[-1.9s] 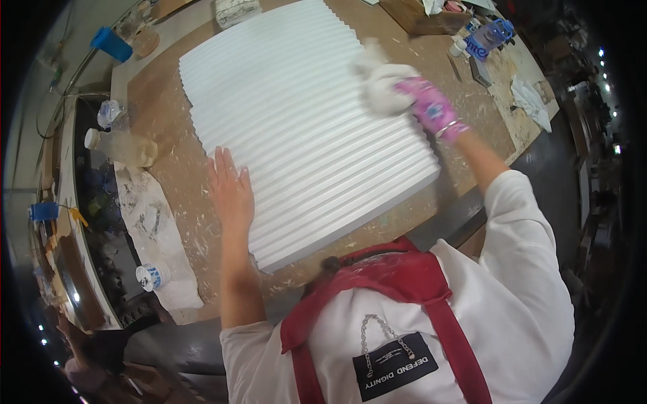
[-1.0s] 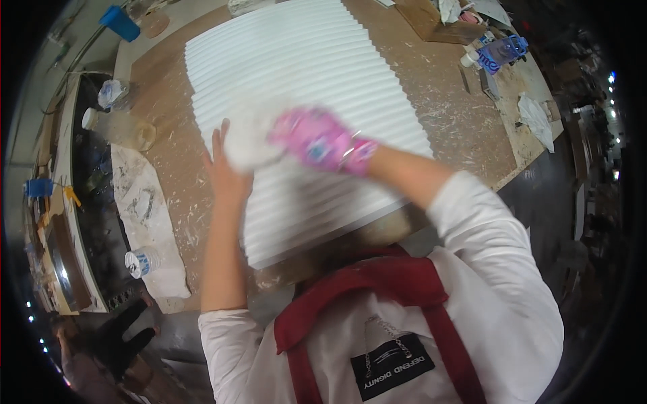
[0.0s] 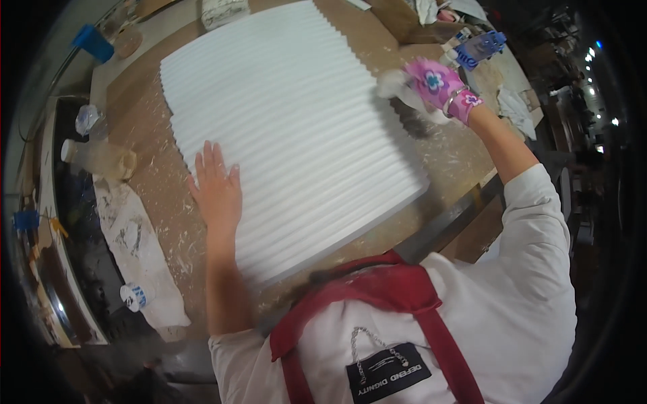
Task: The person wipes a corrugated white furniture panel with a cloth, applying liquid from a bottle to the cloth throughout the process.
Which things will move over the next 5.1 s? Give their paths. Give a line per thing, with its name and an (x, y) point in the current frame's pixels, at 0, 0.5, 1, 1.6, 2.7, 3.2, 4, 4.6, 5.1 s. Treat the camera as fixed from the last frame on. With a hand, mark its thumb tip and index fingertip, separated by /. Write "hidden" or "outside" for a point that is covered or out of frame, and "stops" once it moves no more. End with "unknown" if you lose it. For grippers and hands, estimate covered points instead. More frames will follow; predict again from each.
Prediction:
white wiping cloth: (402, 89) (400, 87) (393, 92) (365, 78) (356, 72) (393, 77) (302, 102) (308, 70) (287, 65)
left hand: (230, 169)/(214, 147) (234, 166)/(218, 145) (231, 167)/(216, 145) (206, 156)/(197, 135) (207, 154)/(200, 134) (205, 157)/(198, 135) (218, 139)/(205, 117) (221, 139)/(209, 116) (289, 85)/(287, 75)
right hand: (391, 86)/(390, 86) (406, 93)/(399, 83) (407, 106)/(400, 96) (374, 88)/(371, 77) (370, 82)/(358, 71) (393, 82)/(391, 81) (333, 98)/(315, 90) (319, 78)/(310, 63) (310, 89)/(301, 66)

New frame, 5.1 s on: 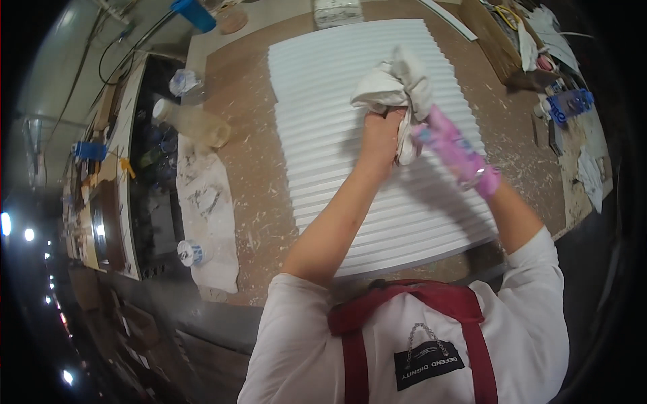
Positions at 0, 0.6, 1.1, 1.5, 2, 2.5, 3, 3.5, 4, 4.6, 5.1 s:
white wiping cloth: (396, 89) (251, 139) (320, 106) (369, 94) (310, 98) (311, 102) (357, 92) (379, 54) (281, 67) (256, 66) (254, 60)
left hand: (395, 109)/(393, 97) (270, 160)/(263, 142) (314, 126)/(311, 108) (348, 118)/(340, 99) (291, 118)/(284, 102) (303, 130)/(296, 112) (359, 129)/(361, 104) (366, 81)/(360, 67) (297, 76)/(289, 65) (273, 75)/(265, 70) (264, 70)/(253, 65)
right hand: (416, 119)/(409, 92) (426, 124)/(426, 97) (411, 107)/(411, 81) (408, 108)/(409, 82) unknown

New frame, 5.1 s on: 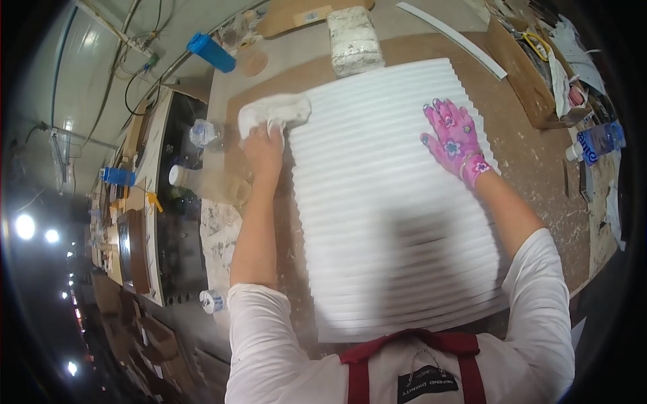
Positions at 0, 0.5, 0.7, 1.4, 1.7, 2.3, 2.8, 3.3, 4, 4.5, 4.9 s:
white wiping cloth: (273, 113) (278, 100) (304, 68) (344, 94) (427, 53) (334, 86) (477, 71) (487, 82) (426, 60) (441, 66) (444, 82)
left hand: (284, 125)/(273, 118) (276, 116)/(269, 115) (322, 100)/(308, 85) (293, 112)/(289, 102) (299, 102)/(294, 95) (301, 106)/(299, 96) (302, 102)/(298, 93) (299, 104)/(295, 96) (304, 103)/(294, 93) (316, 101)/(303, 93) (313, 102)/(301, 93)
right hand: (426, 136)/(429, 108) (424, 139)/(427, 111) (423, 127)/(430, 95) (355, 98)/(348, 83) (420, 61)/(413, 44) (321, 107)/(313, 99) (415, 63)/(415, 59) (449, 68)/(450, 66) (411, 53)/(412, 52) (420, 60)/(418, 60) (456, 63)/(444, 57)

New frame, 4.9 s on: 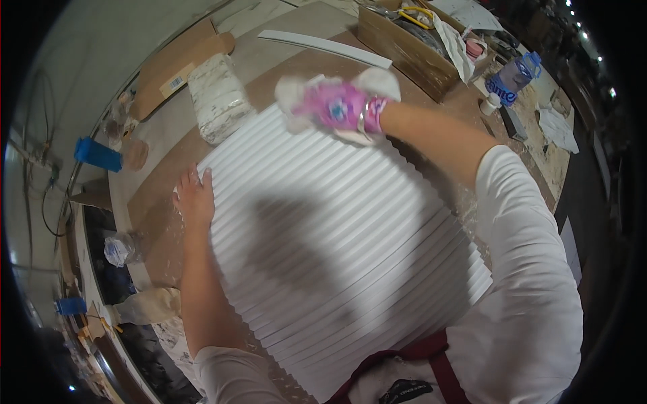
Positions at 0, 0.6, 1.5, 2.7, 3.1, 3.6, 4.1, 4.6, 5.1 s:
white wiping cloth: (332, 99) (408, 97) (413, 113) (165, 219) (197, 174) (189, 168) (178, 175) (163, 189) (168, 203)
right hand: (340, 73)/(325, 72) (381, 78)/(373, 74) (401, 109)/(398, 102) (300, 125)/(299, 99) stops

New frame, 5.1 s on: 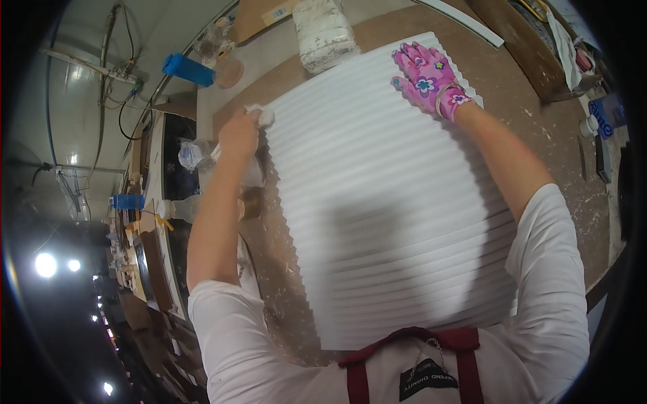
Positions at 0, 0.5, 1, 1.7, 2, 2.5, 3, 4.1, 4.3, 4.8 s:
white wiping cloth: (253, 121) (244, 150) (252, 115) (278, 112) (241, 124) (304, 67) (505, 70) (571, 209) (475, 194) (570, 182)
left hand: (257, 121)/(265, 105) (244, 143)/(246, 127) (281, 110)/(278, 110) (304, 119)/(292, 104) (231, 120)/(230, 115) (283, 108)/(272, 91) (295, 102)/(284, 92) (312, 266)/(295, 235) (360, 335)/(342, 303) (375, 333)/(353, 301)
right hand: (399, 79)/(401, 53) (395, 79)/(398, 52) (397, 79)/(400, 53) (404, 77)/(405, 52) (402, 75)/(403, 50) (313, 102)/(301, 69) (474, 56)/(465, 46) (585, 210)/(584, 189) (486, 243)/(483, 221) (564, 201)/(562, 185)

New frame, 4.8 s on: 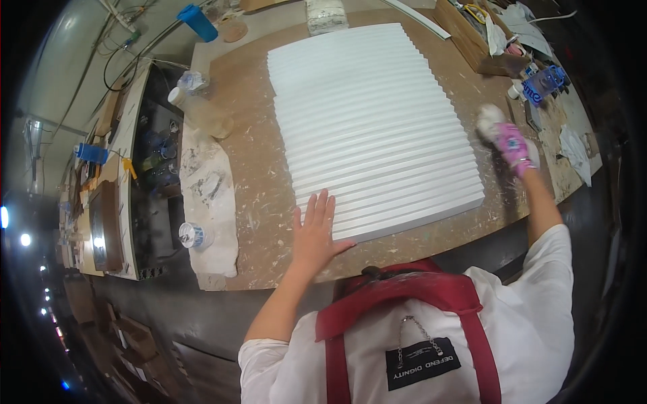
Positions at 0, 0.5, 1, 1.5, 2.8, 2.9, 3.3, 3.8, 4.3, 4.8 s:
white wiping cloth: (495, 129) (498, 144) (502, 150) stops
white corrugated slatted panel: (372, 131) (372, 131) (365, 123) (356, 136) (374, 154) stops
left hand: (346, 245)/(325, 202) (284, 139)/(273, 115) (303, 53)/(288, 50) (317, 51)/(301, 52) (348, 250)/(335, 216) (346, 245)/(336, 215) (356, 210)/(350, 194) (363, 211)/(356, 195) (361, 203)/(359, 194) (270, 228)/(271, 229)
right hand: (489, 134)/(486, 125) (486, 153)/(489, 127) (446, 228)/(455, 194) (446, 221)/(458, 185) (403, 221)/(402, 186) (403, 221)/(403, 186) (405, 219)/(404, 188) (402, 216)/(402, 185) (403, 215)/(403, 184) (404, 210)/(402, 179)

